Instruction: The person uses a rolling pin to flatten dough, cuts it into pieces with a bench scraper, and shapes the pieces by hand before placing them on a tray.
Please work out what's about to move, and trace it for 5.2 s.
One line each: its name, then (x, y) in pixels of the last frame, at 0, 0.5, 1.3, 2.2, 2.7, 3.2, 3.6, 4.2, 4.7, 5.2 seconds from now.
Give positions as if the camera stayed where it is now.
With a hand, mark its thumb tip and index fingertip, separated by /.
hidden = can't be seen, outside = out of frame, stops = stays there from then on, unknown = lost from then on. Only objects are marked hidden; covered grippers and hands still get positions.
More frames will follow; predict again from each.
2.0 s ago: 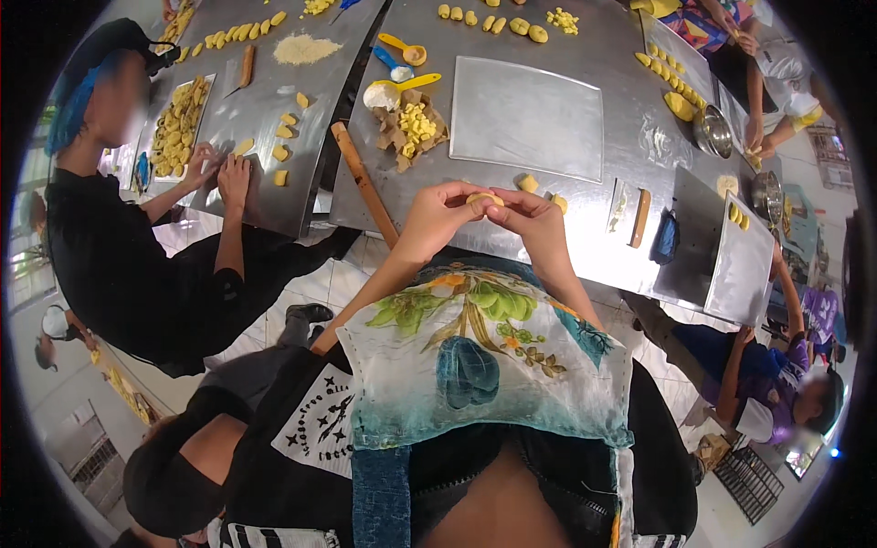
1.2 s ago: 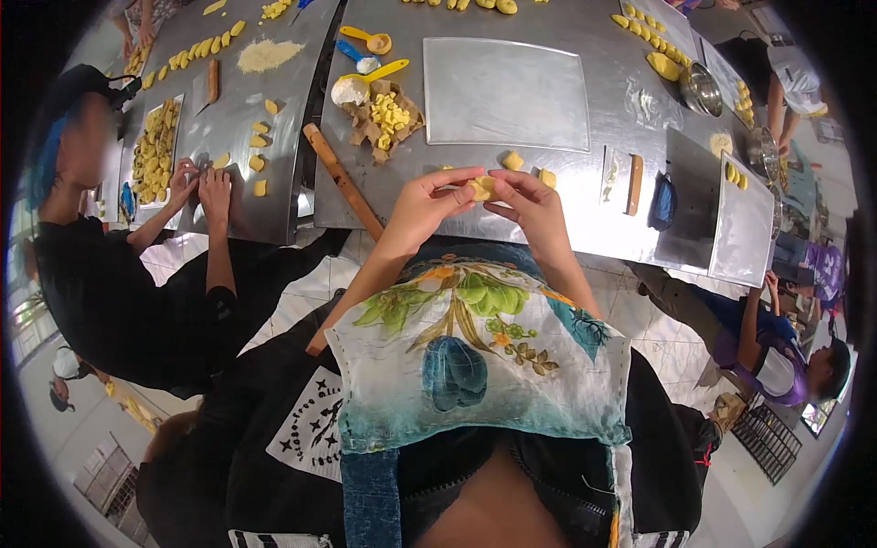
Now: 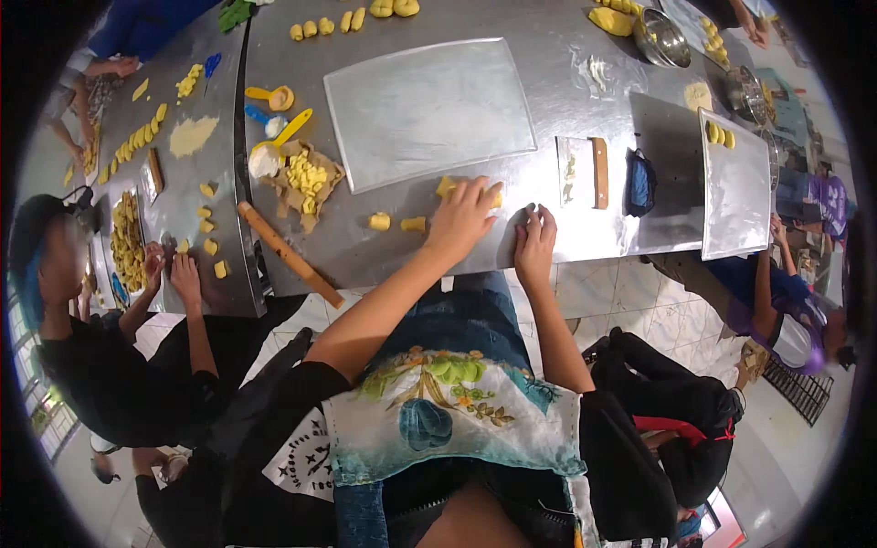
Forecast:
yellow dough piece: (493, 199) (495, 198) (410, 196) stops
left hand: (494, 217)/(496, 191) (497, 211)/(498, 191) (422, 198)/(407, 182) (405, 223)/(397, 204) (394, 239)/(387, 224) (397, 242)/(392, 225) (408, 245)/(403, 228) (408, 253)/(404, 235) (481, 249)/(484, 209) (330, 269)/(310, 274)
right hand: (521, 226)/(530, 209) (526, 205)/(537, 179) (533, 198)/(548, 172) (536, 170)/(569, 158) (505, 253)/(530, 226) (532, 131)/(570, 115) (515, 218)/(541, 193) (508, 231)/(530, 203) (527, 220)/(532, 210) (526, 209)/(538, 208)

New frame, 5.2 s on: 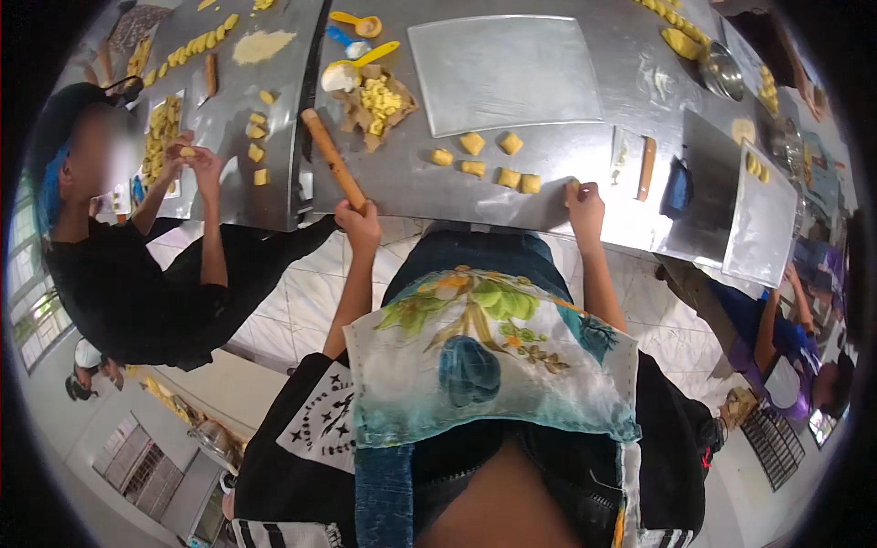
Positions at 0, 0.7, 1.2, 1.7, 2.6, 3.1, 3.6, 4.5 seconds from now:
wooden rolling pin: (337, 164) (587, 230) (606, 238) (591, 216) (602, 206) (602, 198) (601, 193) (601, 211)
yellow dough piece: (530, 184) (530, 184) (527, 183) (426, 188) stops
left hand: (370, 199)/(348, 200) (540, 240)/(536, 218) (525, 195)/(529, 173) (429, 190)/(412, 178) (551, 227)/(558, 191) (561, 207)/(563, 167) (559, 192)/(565, 155) (554, 236)/(561, 198)
right hand: (569, 185)/(580, 188) (595, 230)/(597, 208) (627, 251)/(634, 236) (613, 227)/(620, 212) (610, 210)/(614, 197) (602, 207)/(613, 188) (598, 194)/(613, 171) (586, 232)/(603, 204)

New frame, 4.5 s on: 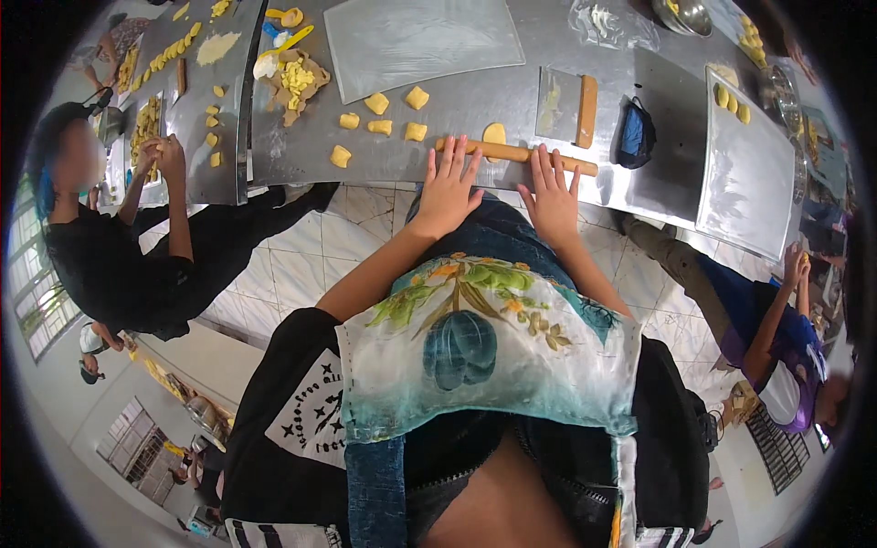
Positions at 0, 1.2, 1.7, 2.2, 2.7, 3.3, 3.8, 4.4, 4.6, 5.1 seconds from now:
wooden rolling pin: (517, 153) (513, 162) (519, 140) (516, 137) (514, 167) (402, 152) (305, 154) (306, 138) (296, 142) (296, 142)
yellow dough piece: (495, 138) (495, 138) (495, 138) (495, 138) (495, 138) (503, 140) (509, 141) (512, 142) (516, 143) (510, 146)
left hand: (482, 192)/(481, 150) (469, 196)/(472, 158) (494, 138)/(494, 103) (492, 129)/(493, 95) (470, 171)/(476, 153) (356, 178)/(351, 157) (284, 190)/(276, 177) (280, 168)/(276, 158) (275, 158)/(273, 147) (292, 132)/(294, 120)
right hand: (520, 186)/(537, 153) (511, 202)/(525, 163) (509, 148)/(536, 120) (508, 141)/(529, 109) (532, 184)/(532, 168) (450, 153)/(445, 127) (516, 133)/(518, 112) (515, 127)/(519, 120) (519, 128)/(524, 122) (513, 131)/(514, 126)

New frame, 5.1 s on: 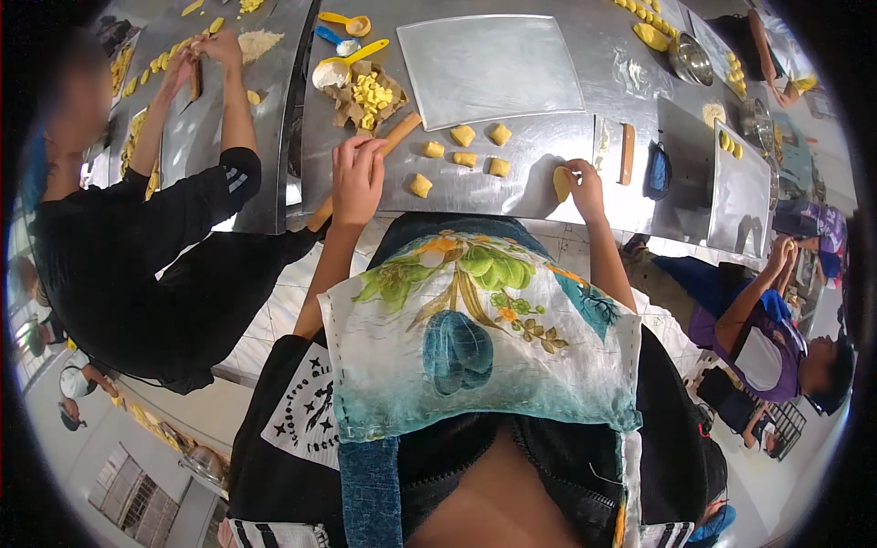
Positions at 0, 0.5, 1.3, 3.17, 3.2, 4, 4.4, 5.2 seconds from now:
yellow dough piece: (562, 184) (561, 188) (558, 189) (548, 185) (548, 185) (549, 185) (553, 183) (425, 159)
left hand: (379, 155)/(383, 142) (438, 155)/(446, 146) (555, 189)/(562, 177) (534, 177)/(557, 172) (534, 178)/(557, 173) (545, 184)/(551, 175) (551, 186)/(548, 179) (408, 166)/(410, 149)
right hand: (567, 171)/(567, 166) (567, 185)/(563, 173) (574, 190)/(568, 180) (553, 197)/(560, 177) (552, 198)/(559, 177) (551, 192)/(555, 181) (558, 186)/(560, 180) (420, 145)/(413, 142)

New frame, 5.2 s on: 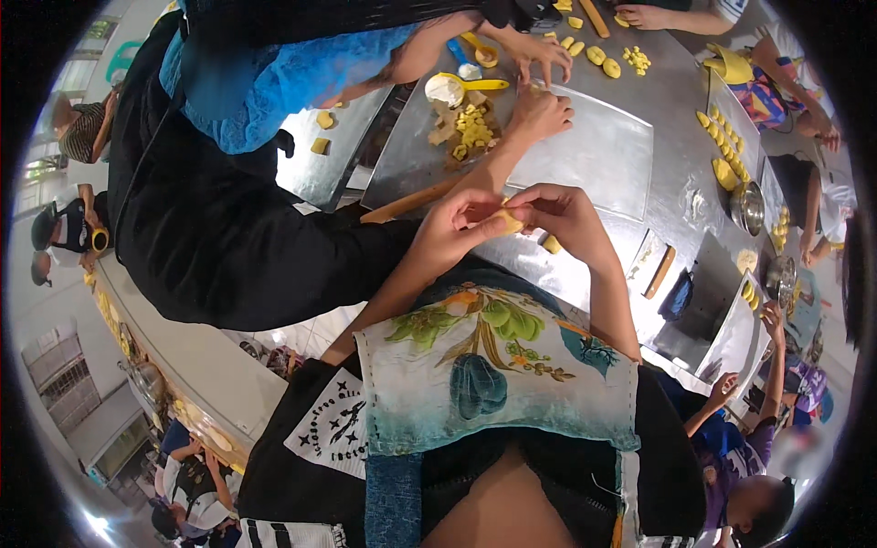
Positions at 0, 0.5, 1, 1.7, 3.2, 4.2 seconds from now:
yellow dough piece: (508, 219) (447, 190) (426, 178) (444, 171) (427, 176) (428, 175)
left hand: (496, 221)/(501, 205) (430, 176)/(457, 186) (408, 170)/(434, 172) (424, 160)/(442, 161) (417, 162)/(428, 165) (409, 161)/(429, 164)
right hand: (516, 209)/(509, 202) (498, 107)/(500, 103) (488, 120)/(483, 112) (460, 148)/(463, 142) (485, 123)/(488, 113) (442, 170)/(445, 151)

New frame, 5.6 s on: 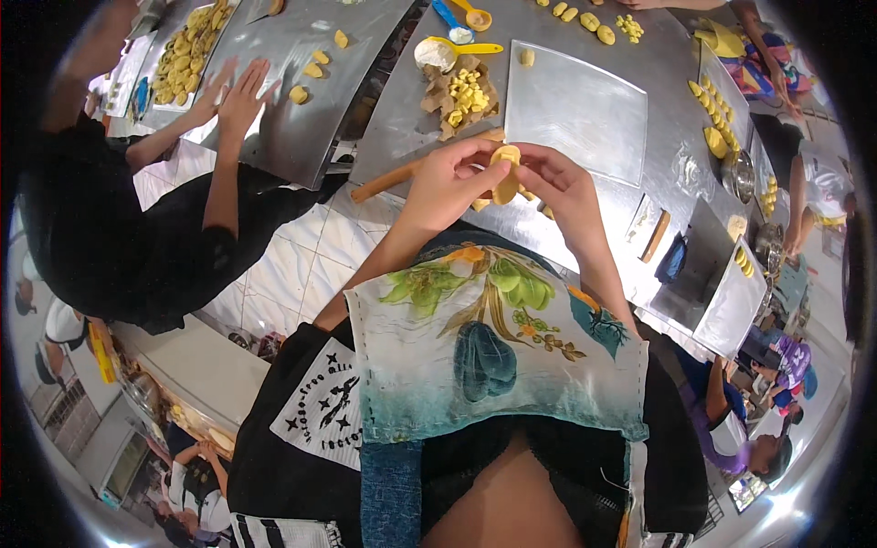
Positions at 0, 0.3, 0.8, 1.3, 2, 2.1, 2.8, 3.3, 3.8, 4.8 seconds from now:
left hand: (506, 164)/(508, 154) (515, 166)/(514, 147) (520, 168)/(521, 149) (516, 173)/(510, 150) (496, 173)/(498, 149) (495, 170)/(498, 150) (503, 168)/(503, 148) (501, 169)/(504, 148) (500, 156)/(509, 152) (509, 186)/(506, 147)
right hand: (519, 170)/(513, 150) (526, 166)/(519, 154) (541, 157)/(528, 154) (534, 156)/(516, 160) (512, 168)/(509, 155) (512, 170)/(511, 154) (512, 176)/(511, 154) (520, 171)/(516, 150) (519, 175)/(520, 154) (518, 179)/(516, 156)

